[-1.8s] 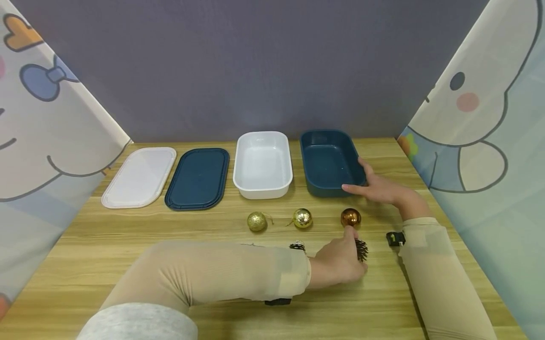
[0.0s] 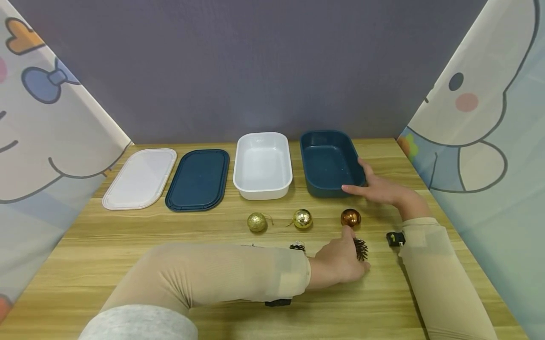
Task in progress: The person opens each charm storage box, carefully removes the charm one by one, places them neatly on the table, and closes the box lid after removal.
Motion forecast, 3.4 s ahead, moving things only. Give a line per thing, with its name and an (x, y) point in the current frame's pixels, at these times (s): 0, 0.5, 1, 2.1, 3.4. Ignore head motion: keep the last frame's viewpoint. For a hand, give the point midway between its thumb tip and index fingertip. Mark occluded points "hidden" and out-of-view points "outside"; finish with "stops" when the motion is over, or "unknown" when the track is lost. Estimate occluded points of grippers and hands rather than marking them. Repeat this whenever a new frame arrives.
left hand: (367, 255) (368, 255) (375, 246) (353, 217) unknown

